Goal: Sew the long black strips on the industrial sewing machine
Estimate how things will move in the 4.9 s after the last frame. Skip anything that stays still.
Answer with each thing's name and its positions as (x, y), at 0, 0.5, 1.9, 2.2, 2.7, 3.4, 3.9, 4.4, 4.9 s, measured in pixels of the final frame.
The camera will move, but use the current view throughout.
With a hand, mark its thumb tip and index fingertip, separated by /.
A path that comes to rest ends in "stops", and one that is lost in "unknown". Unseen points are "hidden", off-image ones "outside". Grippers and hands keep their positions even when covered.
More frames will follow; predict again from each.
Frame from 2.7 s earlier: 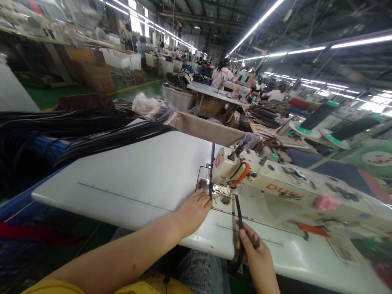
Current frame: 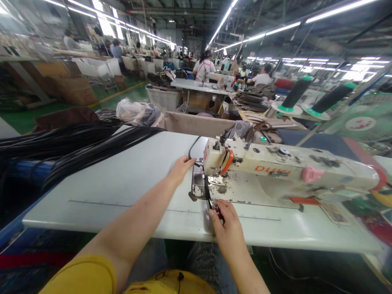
long black strip: (191, 149) (171, 156) (152, 155) (89, 146) (31, 192) hidden hidden hidden hidden
long black strip: (208, 194) (207, 188) (206, 177) (205, 173) (205, 167) (205, 170) (205, 173) (207, 188) (207, 189)
small metal thread snips: (217, 212) (193, 197) hidden hidden hidden hidden hidden hidden (224, 210)
left hand: (195, 158)/(192, 163) (178, 178)/(174, 178) (127, 180)/(131, 176) (28, 168)/(35, 164) outside (4, 205)/(9, 210) (142, 179)/(148, 177) (201, 202)/(209, 194) (204, 203)/(209, 191)
right hand: (213, 208)/(211, 202) (193, 197)/(190, 205) (209, 207)/(209, 193) (210, 206)/(209, 193) (209, 202)/(209, 191) (208, 204)/(207, 191) (210, 207)/(208, 192) (213, 208)/(212, 198) (225, 211)/(221, 199)

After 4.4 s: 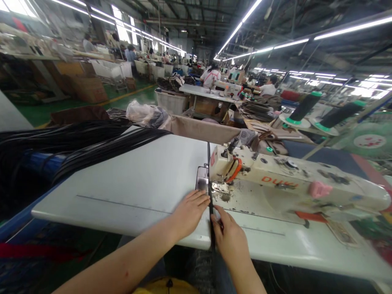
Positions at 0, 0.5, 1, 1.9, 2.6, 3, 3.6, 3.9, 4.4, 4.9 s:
long black strip: (211, 194) (211, 195) (210, 180) (210, 160) (211, 153) (209, 153) (195, 157) (193, 158) (190, 171) (185, 185)
left hand: (204, 208)/(212, 201) (207, 210)/(212, 198) (207, 209)/(211, 197) (206, 199)/(210, 190) (203, 191)/(209, 189) (211, 177)/(217, 173) (204, 184)/(205, 184) (203, 185)/(205, 185) (208, 197)/(208, 196) (205, 208)/(209, 200)
right hand: (216, 216)/(215, 205) (228, 220)/(223, 207) (228, 221)/(223, 208) (228, 221)/(223, 209) stops

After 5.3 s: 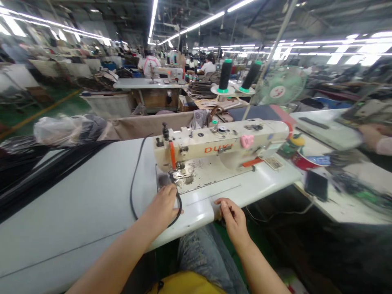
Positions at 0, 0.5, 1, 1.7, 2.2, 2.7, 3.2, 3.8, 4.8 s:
long black strip: (134, 211) (163, 235) (171, 230) (174, 222) (175, 221) (176, 221) (185, 223) (184, 206) (168, 172)
long black strip: hidden hidden hidden hidden (287, 232) (292, 224) (246, 201) (208, 198) (208, 196)
small metal thread snips: (234, 213) (289, 229) (342, 244) (318, 239) hidden hidden hidden hidden hidden
left hand: (177, 207)/(179, 195) (179, 203)/(178, 197) (178, 203)/(178, 196) (177, 204)/(178, 195) (177, 204)/(177, 194) (178, 204)/(179, 195) (173, 199)/(180, 191) (175, 196)/(179, 188) (178, 196)/(180, 188)
right hand: (222, 203)/(216, 204) (303, 229)/(301, 232) (324, 223)/(320, 224) (300, 223)/(293, 225) (275, 222)/(270, 226) (273, 212)/(266, 215) (236, 213)/(237, 209) (206, 203)/(208, 193) (203, 190)/(207, 187)

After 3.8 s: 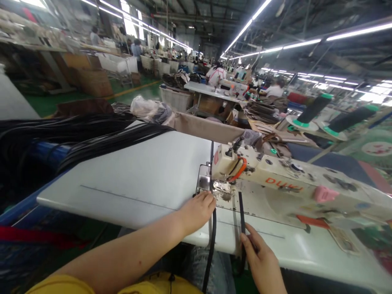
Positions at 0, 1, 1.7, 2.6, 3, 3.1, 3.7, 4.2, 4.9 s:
long black strip: (214, 220) (211, 179) (211, 164) (212, 154) (213, 152) (213, 151) (213, 151) (213, 150) (188, 152)
long black strip: (243, 229) (240, 227) (241, 226) (242, 224) (230, 226) (220, 220) (215, 206) (215, 200) (212, 191)
small metal thread snips: hidden hidden hidden hidden hidden hidden (220, 224) (219, 220) (209, 205)
left hand: (209, 206)/(215, 200) (212, 207)/(216, 200) (211, 206)/(214, 203) (206, 196)/(212, 192) (204, 181)/(209, 177) (209, 175)/(212, 168) (210, 170)/(214, 166) (210, 170)/(213, 169) (195, 166)/(190, 168)
right hand: (241, 233)/(241, 223) (241, 218)/(241, 215) (241, 219)/(241, 216) (240, 222)/(239, 218) (228, 230)/(229, 216) (219, 230)/(218, 214) (214, 218)/(212, 207) (215, 216)/(213, 204) (206, 208)/(204, 205)

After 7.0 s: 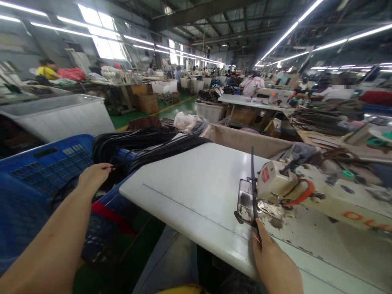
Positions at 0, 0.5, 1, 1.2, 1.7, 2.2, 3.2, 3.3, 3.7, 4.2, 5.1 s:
long black strip: (254, 194) (252, 190) (255, 195) (256, 195) (259, 205) (262, 227) (254, 196) (256, 194) (258, 186) (261, 176) (247, 166)
right hand: (256, 234)/(257, 221) (256, 232)/(255, 218) (256, 235)/(256, 219) (257, 234)/(257, 220) (257, 239)/(258, 223) (272, 241)/(272, 231) (277, 245)/(273, 234) (277, 245)/(274, 234) (277, 248)/(273, 235) (279, 251)/(272, 236) (279, 254)/(273, 239)

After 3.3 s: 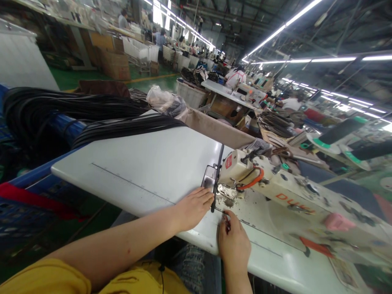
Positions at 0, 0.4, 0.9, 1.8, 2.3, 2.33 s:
long black strip: (217, 178) (218, 171) (221, 162) (211, 151) (206, 155) (205, 155)
left hand: (209, 208)/(215, 199) (210, 207)/(214, 197) (208, 198)/(216, 191) (217, 181)/(222, 177) (211, 184)/(211, 183) (211, 184)/(210, 183)

